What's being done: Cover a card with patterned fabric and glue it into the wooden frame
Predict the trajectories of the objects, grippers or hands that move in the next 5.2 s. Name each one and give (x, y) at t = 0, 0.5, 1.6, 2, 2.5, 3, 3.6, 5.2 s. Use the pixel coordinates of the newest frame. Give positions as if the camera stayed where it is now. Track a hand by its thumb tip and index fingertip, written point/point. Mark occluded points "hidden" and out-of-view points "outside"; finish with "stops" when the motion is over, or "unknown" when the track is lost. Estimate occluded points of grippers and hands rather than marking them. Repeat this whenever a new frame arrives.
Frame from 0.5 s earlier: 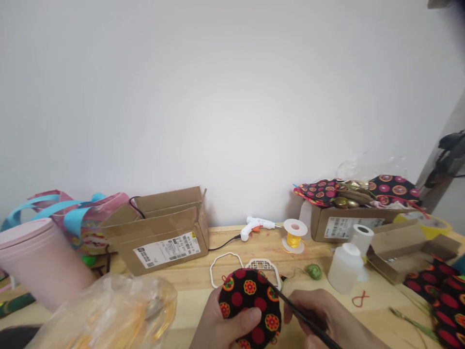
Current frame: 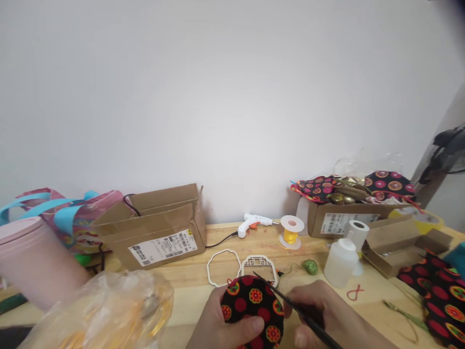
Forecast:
round card covered in black floral fabric: (252, 313) (247, 309) (241, 290) (239, 292) (240, 294) (238, 296) (238, 298) hidden
left hand: (265, 322)/(271, 296) (260, 317)/(255, 282) (248, 284)/(247, 275) (244, 284)/(243, 275) (245, 287)/(243, 276) stops
right hand: (288, 339)/(287, 325) (295, 330)/(296, 317) (290, 325)/(289, 326) (289, 326)/(293, 334) (288, 325)/(295, 337) (293, 335)/(302, 334) (290, 334)/(294, 324) (294, 333)/(291, 331)

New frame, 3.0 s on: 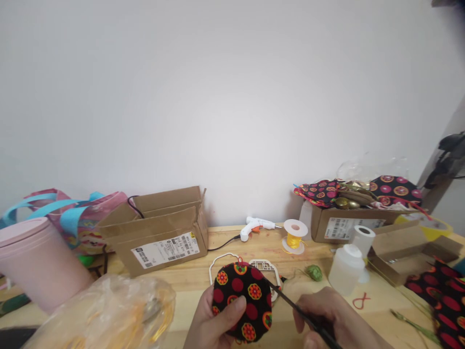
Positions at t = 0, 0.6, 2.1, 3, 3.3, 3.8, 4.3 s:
round card covered in black floral fabric: (243, 302) (242, 304) hidden hidden (245, 304) (248, 307) (248, 310)
right hand: (299, 344)/(307, 343) (295, 343)/(300, 333) (300, 343)/(296, 339) outside/(292, 342) outside/(289, 337) (301, 347)/(294, 334) (297, 339)/(307, 338)

